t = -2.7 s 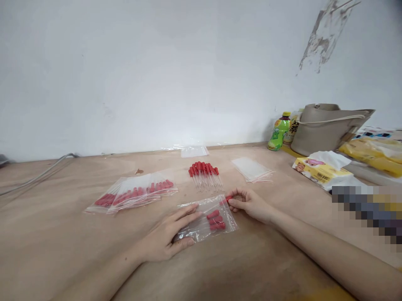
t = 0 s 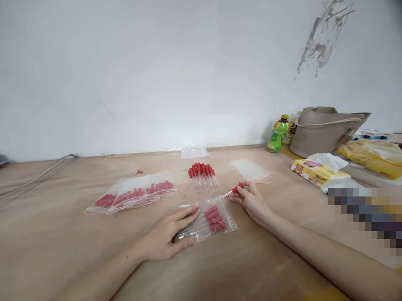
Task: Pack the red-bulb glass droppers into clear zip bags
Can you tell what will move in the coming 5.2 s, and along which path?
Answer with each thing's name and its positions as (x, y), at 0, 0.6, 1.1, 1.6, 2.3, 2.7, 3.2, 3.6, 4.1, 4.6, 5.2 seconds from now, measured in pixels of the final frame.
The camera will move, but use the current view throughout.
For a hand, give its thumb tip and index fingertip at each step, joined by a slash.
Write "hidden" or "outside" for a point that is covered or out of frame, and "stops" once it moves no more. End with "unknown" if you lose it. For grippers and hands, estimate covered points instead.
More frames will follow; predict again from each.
clear zip bag: (207, 219) (207, 219) (206, 218) (206, 217) (205, 217) (206, 217) (212, 205) (191, 174) (166, 184) stops
clear zip bag: (249, 170) (249, 170) (249, 170) (249, 170) (249, 170) (249, 170) (249, 170) (249, 170) (249, 170) (245, 168) (196, 196)
red-bulb glass dropper: (230, 193) (220, 202) (211, 207) (208, 207) (203, 209) (203, 209) hidden hidden hidden hidden hidden
right hand: (236, 186)/(241, 184) (225, 201)/(230, 198) (222, 203)/(222, 201) (217, 203)/(220, 199) (222, 205)/(214, 205) (222, 195)/(221, 194) (224, 196)/(221, 199) (200, 171)/(199, 172) (177, 197)/(181, 192) (247, 173)/(250, 175) (210, 203)/(211, 205)

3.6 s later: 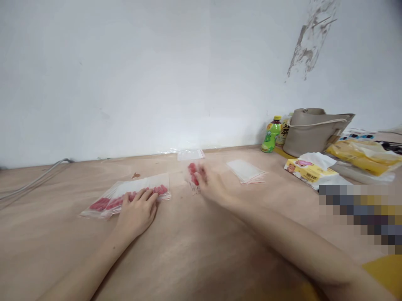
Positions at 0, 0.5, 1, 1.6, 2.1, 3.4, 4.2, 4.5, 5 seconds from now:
clear zip bag: (187, 176) (163, 186) stops
clear zip bag: (245, 171) (245, 171) (240, 169) (192, 197) (192, 213) (198, 217) stops
red-bulb glass dropper: hidden hidden hidden hidden (211, 180) (228, 191) (218, 212) (215, 212) (208, 215)
left hand: (154, 201)/(159, 195) (150, 202)/(146, 185) (164, 204)/(165, 189) (161, 206)/(164, 189) (193, 247)/(198, 220) (193, 249)/(210, 237) (193, 249)/(211, 236) (194, 248)/(211, 237) (193, 249)/(208, 230)
right hand: (196, 173)/(196, 174) (174, 199)/(178, 194) (242, 174)/(245, 175) (206, 204)/(208, 205) (210, 177)/(211, 175) (226, 189)/(235, 178) (228, 212)/(230, 206) (221, 211)/(225, 209) (216, 215)/(220, 208)

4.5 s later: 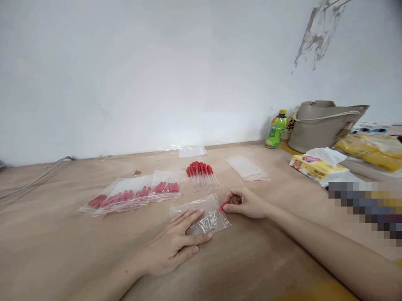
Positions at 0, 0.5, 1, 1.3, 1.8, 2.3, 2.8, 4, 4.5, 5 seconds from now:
red-bulb glass dropper: (217, 210) (210, 213) (207, 217) (213, 215) (216, 218) (214, 215) (211, 221) stops
red-bulb glass dropper: hidden hidden hidden hidden hidden hidden hidden (212, 174) (222, 169) (228, 195)
left hand: (195, 247)/(213, 236) (194, 248)/(209, 229) (191, 237)/(198, 210) (191, 237)/(199, 218) (190, 233)/(200, 216) (192, 235)/(200, 217) (191, 234)/(201, 219) (190, 238)/(198, 220) (188, 231)/(199, 220) (187, 231)/(197, 210)
right hand: (223, 209)/(227, 207) (218, 213)/(222, 206) (219, 220)/(222, 208) (227, 217)/(228, 210) (227, 216)/(227, 209) (228, 215)/(229, 210) (227, 219)/(225, 222) (205, 175)/(211, 177) (220, 167)/(223, 169) (232, 187)/(235, 183)

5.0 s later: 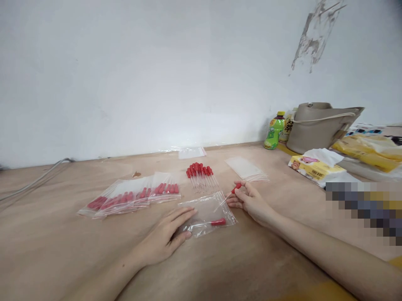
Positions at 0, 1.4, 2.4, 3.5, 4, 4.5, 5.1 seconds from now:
red-bulb glass dropper: (229, 196) (207, 218) stops
red-bulb glass dropper: hidden (213, 177) (238, 185) (211, 210) (206, 214) stops
red-bulb glass dropper: hidden hidden hidden hidden hidden (202, 171) (205, 216)
left hand: (188, 232)/(197, 211) (189, 231)/(189, 227) (188, 232)/(196, 212) (189, 232)/(196, 214) (189, 231)/(197, 215) stops
right hand: (233, 188)/(235, 184) (213, 174)/(214, 174) (245, 168)/(247, 174) (223, 211)/(218, 208) (224, 189)/(224, 189) (193, 170)/(201, 162) (204, 176)/(209, 175)

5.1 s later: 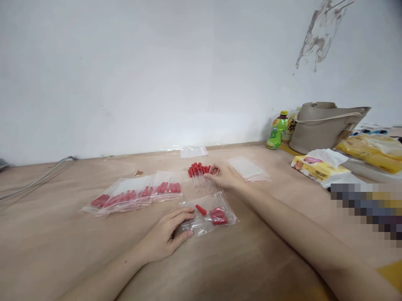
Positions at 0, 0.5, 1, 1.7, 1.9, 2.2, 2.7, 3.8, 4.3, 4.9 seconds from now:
red-bulb glass dropper: (206, 215) (204, 217) (239, 173) (238, 194) (225, 202) (217, 205) (208, 208) stops
red-bulb glass dropper: hidden hidden hidden hidden hidden hidden (214, 176) (216, 174) (239, 183) (228, 190)
right hand: (205, 175)/(210, 175) (198, 212)/(205, 212) (245, 179)/(240, 177) (249, 190)/(240, 191) (236, 198)/(227, 197) (226, 201)/(224, 198) (219, 205)/(222, 198) (209, 168)/(214, 172) (234, 181)/(245, 170) (234, 181)/(235, 181)

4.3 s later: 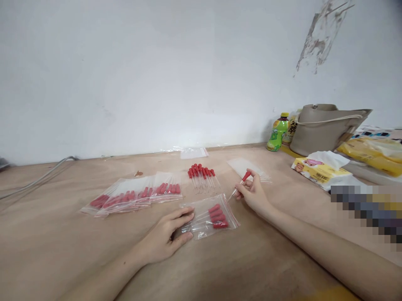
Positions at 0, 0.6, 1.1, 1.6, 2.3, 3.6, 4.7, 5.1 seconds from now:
clear zip bag: (209, 216) (208, 216) (208, 216) (206, 217) (206, 217) (208, 217) (172, 183) (172, 184)
red-bulb glass dropper: (239, 185) (228, 192) (220, 202) (214, 205) (207, 209) (205, 210) hidden hidden
left hand: (189, 234)/(198, 214) (189, 233)/(198, 212) (189, 234)/(198, 212) (190, 233)/(198, 211) (189, 233)/(198, 211) (190, 235)/(199, 215) (170, 202)/(166, 181) (170, 201)/(176, 192)
right hand: (235, 182)/(245, 171) (234, 183)/(235, 183) (227, 203)/(230, 197) (221, 201)/(222, 200) (219, 200)/(216, 198) (224, 197)/(221, 200) (178, 181)/(179, 180) (217, 171)/(218, 177)

